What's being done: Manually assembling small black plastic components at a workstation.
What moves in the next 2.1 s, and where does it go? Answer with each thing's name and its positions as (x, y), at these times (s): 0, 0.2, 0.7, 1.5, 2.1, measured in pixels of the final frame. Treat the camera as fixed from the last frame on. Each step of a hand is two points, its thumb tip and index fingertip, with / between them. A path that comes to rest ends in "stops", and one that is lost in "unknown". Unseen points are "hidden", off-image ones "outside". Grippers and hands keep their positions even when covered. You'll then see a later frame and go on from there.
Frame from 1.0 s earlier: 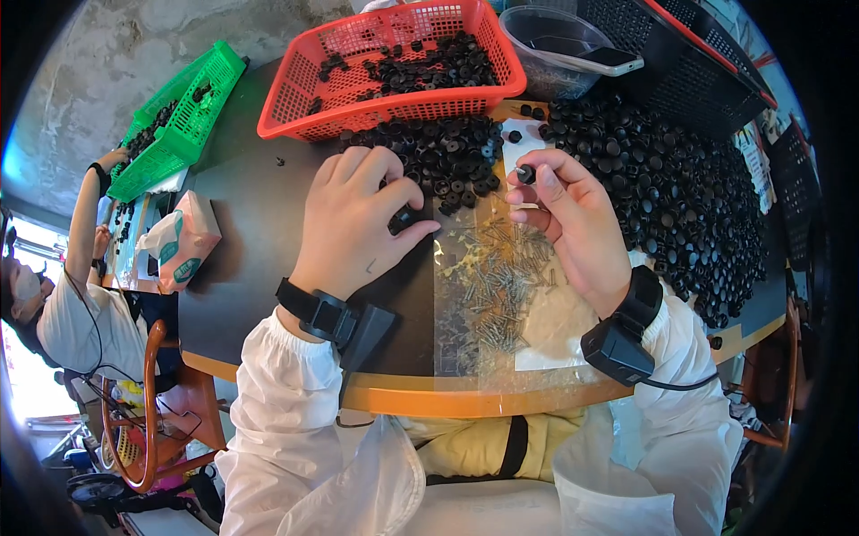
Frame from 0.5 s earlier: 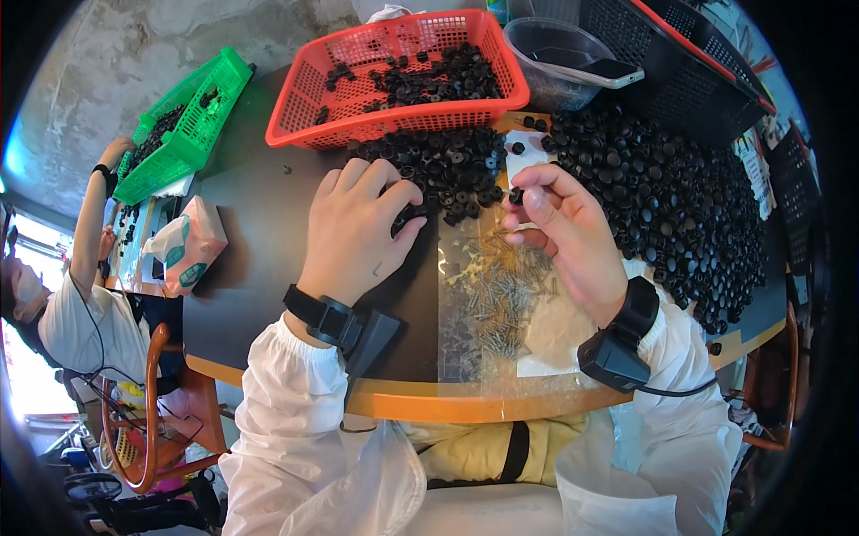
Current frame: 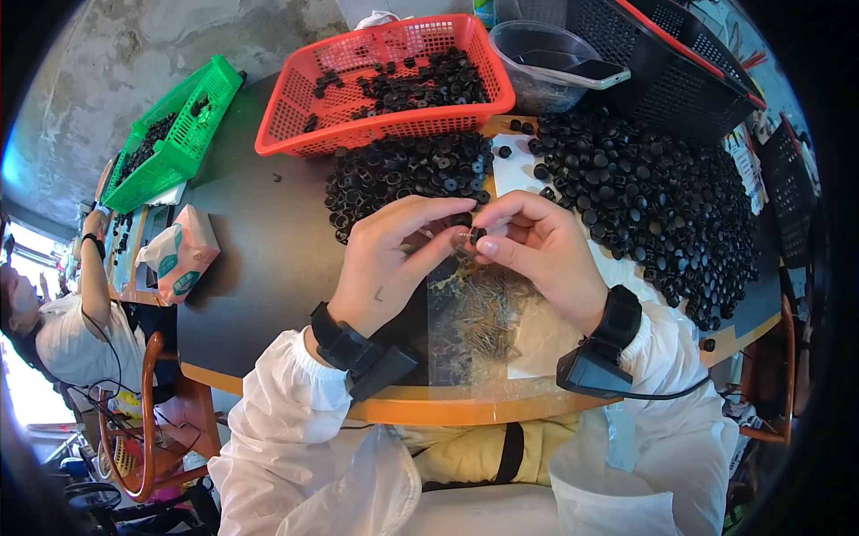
black plastic socket piece: (460, 221) (455, 230) (459, 241) (471, 244) (470, 242)
left hand: (459, 237)/(465, 204) (457, 247)/(451, 212) (462, 258)/(449, 222) (458, 257)/(462, 224) (459, 254)/(456, 226)

